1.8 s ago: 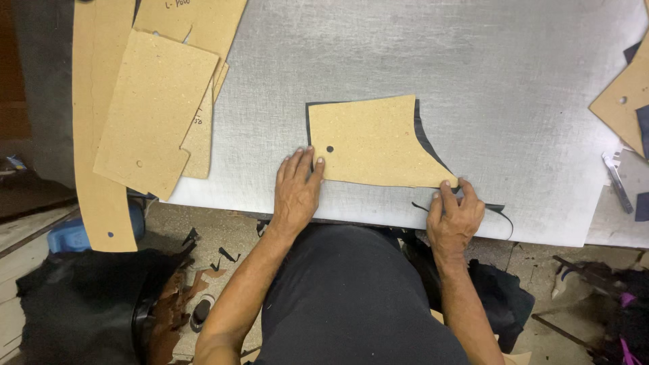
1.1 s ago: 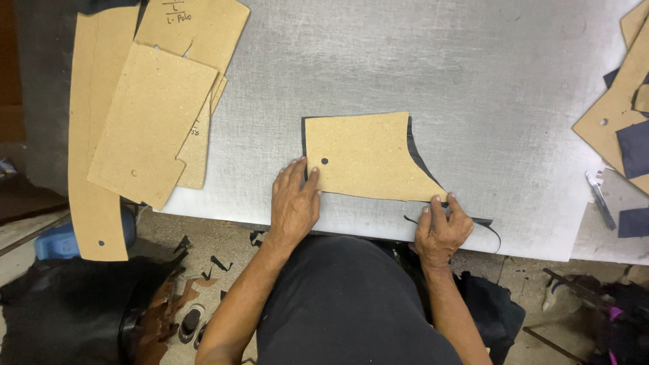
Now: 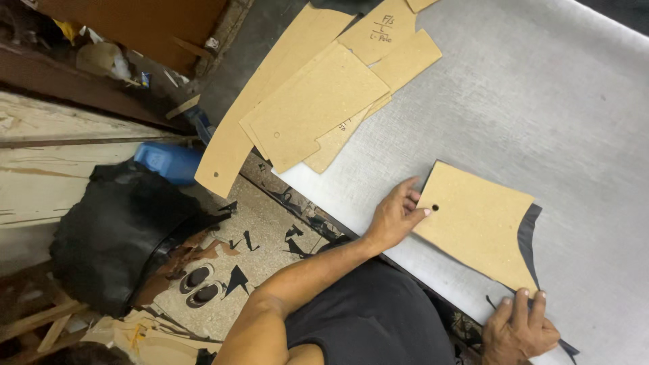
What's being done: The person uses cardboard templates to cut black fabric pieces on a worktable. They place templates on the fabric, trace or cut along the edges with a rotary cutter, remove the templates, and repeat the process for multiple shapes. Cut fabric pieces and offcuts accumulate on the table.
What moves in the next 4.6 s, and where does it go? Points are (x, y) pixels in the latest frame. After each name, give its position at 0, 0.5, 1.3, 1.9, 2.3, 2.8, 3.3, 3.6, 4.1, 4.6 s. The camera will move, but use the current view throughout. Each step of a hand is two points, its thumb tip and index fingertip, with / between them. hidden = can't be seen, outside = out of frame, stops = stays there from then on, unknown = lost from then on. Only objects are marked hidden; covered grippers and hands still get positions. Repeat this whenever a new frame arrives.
wide curved cardboard template with pointed tip: (475, 221) (335, 50) outside (313, 10) stops
notched rectangular cardboard template: (312, 104) (312, 104) (272, 44) (249, 34) stops
narrow curved cardboard template: (380, 32) (380, 32) (380, 32) (380, 32) (366, 21) outside (502, 178) (486, 211) (472, 208) (488, 209)
left hand: (424, 212)/(414, 181) (301, 97)/(290, 83) (219, 49)/(229, 32) (343, 105)/(334, 83) (328, 63)/(340, 30) (321, 5)/outside (395, 123)/(416, 119) (438, 224)/(445, 191) (438, 239)/(445, 203) (439, 236)/(449, 204)
right hand: (511, 298)/(525, 292) (506, 292)/(526, 291) (505, 290)/(526, 288) (517, 276)/(536, 273) (524, 289)/(552, 291) (495, 271)/(506, 271) (493, 279)/(504, 278) (499, 281)/(511, 278) (478, 273)/(495, 262) (487, 282)/(501, 271)

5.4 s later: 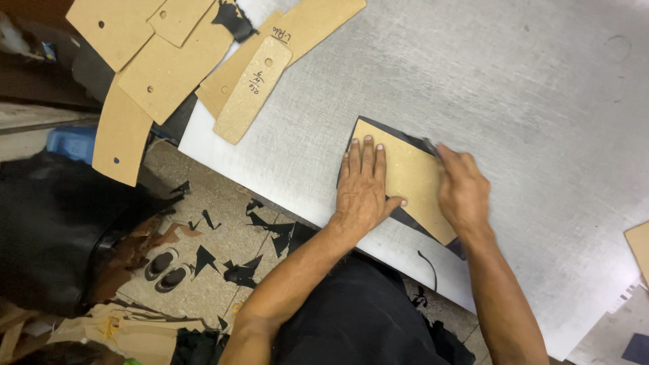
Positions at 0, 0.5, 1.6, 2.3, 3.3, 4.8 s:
narrow curved cardboard template: (404, 177) (381, 162) (403, 166) (407, 165) (402, 184) (394, 166)
metal cutting knife: (432, 149) (385, 128) (486, 214) (534, 247) (381, 267) (411, 207)
left hand: (407, 203)/(378, 146) (406, 202)/(372, 142) (437, 210)/(437, 162) (440, 209)/(447, 182) (388, 168)/(389, 162) (342, 135)/(394, 152)
right hand: (445, 168)/(440, 148) (400, 149)/(388, 127) (489, 232)/(475, 214) (515, 263)/(512, 244) (395, 290)/(397, 277) (429, 229)/(424, 213)

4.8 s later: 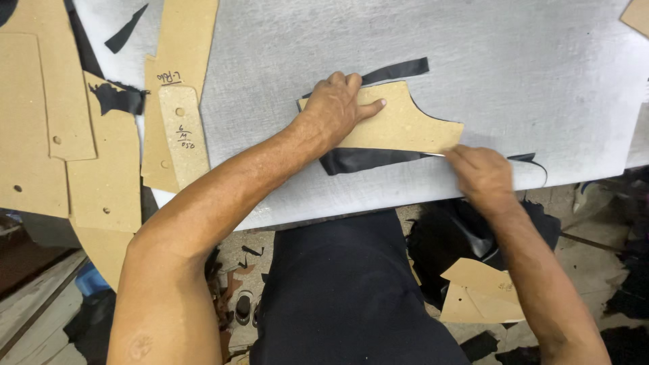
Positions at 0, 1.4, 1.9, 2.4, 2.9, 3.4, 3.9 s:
narrow curved cardboard template: (385, 120) outside stops
metal cutting knife: (438, 155) (612, 152) outside (561, 113) outside outside outside
large ragged black fabric scrap: hidden hidden hidden (572, 42) outside (557, 32) outside
left hand: (322, 120)/(380, 108) outside (392, 154)/(358, 132) (508, 137)/(519, 87) (509, 121)/(490, 117) (422, 112)/(398, 96) outside
right hand: (453, 160)/(441, 148) (617, 148)/(617, 148) outside (572, 114)/(552, 98) outside outside outside

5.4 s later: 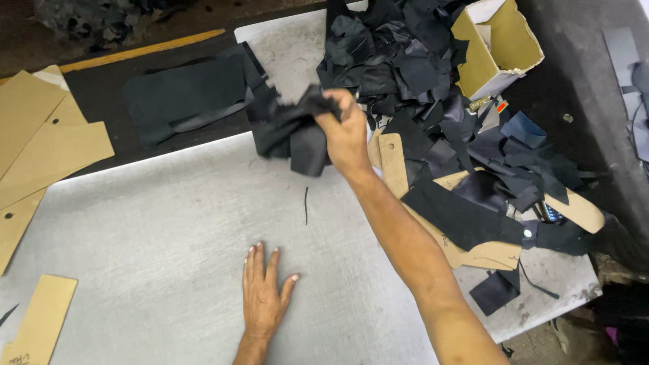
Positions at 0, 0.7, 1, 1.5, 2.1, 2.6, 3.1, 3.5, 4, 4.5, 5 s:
long rectangular cardboard template: (46, 319) (46, 319) (46, 319) (46, 319) (46, 319) (46, 319) (46, 319) (46, 319) (46, 319) (46, 319) (5, 351)
metal cutting knife: hidden (361, 207) (356, 211) (349, 216) (322, 278) (324, 277) (340, 271) (347, 266) (348, 263) (373, 265) (328, 357)
large ragged black fabric scrap: (291, 130) (272, 175) (272, 175) (272, 175) (272, 175) (272, 175) (272, 175) (272, 175) (272, 175) hidden hidden
rectangular black fabric strip: hidden (360, 214) (360, 242) (302, 248) (246, 325) (239, 321) (261, 316) (272, 311) (256, 315) (262, 340) (262, 340)
left hand: (297, 276)/(276, 250) (311, 265)/(286, 237) (339, 267)/(339, 256) (248, 265)/(249, 255) outside/(119, 354) (202, 321)/(176, 322) (269, 342)/(234, 306) (305, 340)/(270, 295) (342, 338)/(326, 282) (219, 335)/(196, 303) outside/(9, 351)
right hand: (315, 111)/(316, 99) (363, 217)/(370, 214) (355, 233)/(353, 232) (345, 231)/(347, 217) (306, 297)/(305, 290) (321, 291)/(332, 287) (338, 274)/(338, 275) (346, 270)/(348, 266) (341, 260)/(346, 261) (363, 266)/(364, 266) (325, 355)/(331, 360)

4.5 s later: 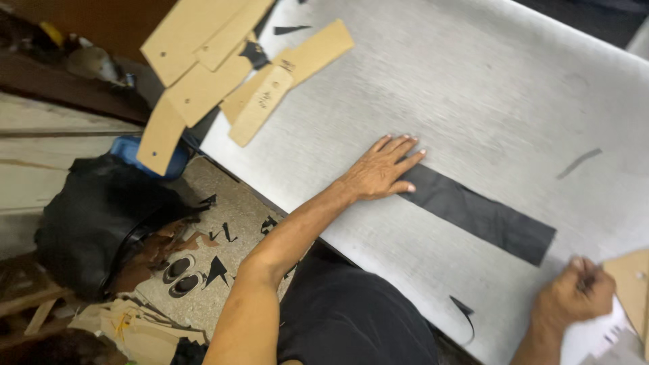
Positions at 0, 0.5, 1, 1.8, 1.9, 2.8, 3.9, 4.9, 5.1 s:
long rectangular cardboard template: (309, 59) (328, 62) (447, 197) (461, 205) (436, 151) (403, 109) stops
short rectangular cardboard template: (236, 103) (236, 103) (236, 103) hidden hidden (255, 93) (471, 232) (475, 230) (472, 236)
metal cutting knife: (586, 278) (459, 284) (473, 289) (483, 293) (486, 286) (525, 298) (506, 275) (555, 284) (551, 268)
rectangular black fabric strip: (477, 213) (477, 213) (477, 213) (477, 213) (477, 213) (477, 213) (436, 205) (419, 195) (419, 195)
left hand: (414, 186)/(418, 148) (313, 91)/(306, 59) (446, 231)/(472, 200) (409, 207)/(428, 179) (394, 173)/(405, 141) (254, 129)/(239, 104) (425, 232)/(442, 200) (494, 274)/(522, 258) (500, 264)/(538, 260)
right hand: (571, 268)/(572, 268) (459, 281)/(459, 288) (473, 276)/(475, 278) (481, 291)/(499, 281) (487, 295)/(502, 285) (523, 283)/(533, 282) (508, 280)/(522, 269) (547, 307)/(567, 295) (548, 281)/(562, 267)

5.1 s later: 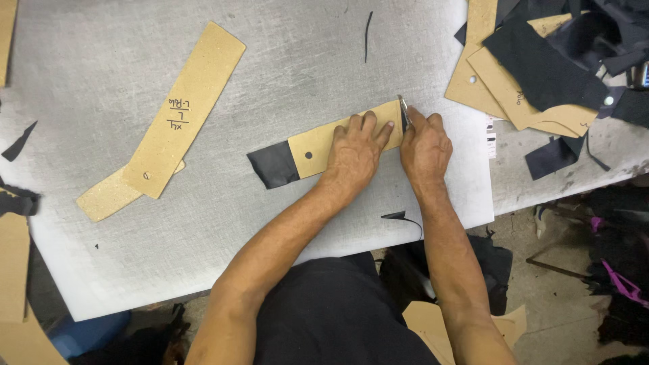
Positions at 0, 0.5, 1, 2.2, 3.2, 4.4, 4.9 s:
short rectangular cardboard template: (345, 139) (359, 132) (363, 125) (496, 77) stops
metal cutting knife: (406, 112) (412, 170) (292, 156) (440, 191) outside (399, 177) (342, 167)
black fabric scrap with thin tail: hidden hidden hidden hidden outside (300, 164) (286, 172)
left hand: (371, 148)/(390, 119) (357, 131)/(365, 120) (328, 121)/(350, 116) (454, 113)/(474, 76) (262, 179)/(246, 165) (248, 166)/(241, 149) (233, 177)/(221, 162)
right hand: (412, 124)/(411, 104) (412, 183)/(413, 166) (292, 157)/(290, 145) (446, 191)/(449, 181) outside (392, 176)/(385, 175) (333, 175)/(345, 171)

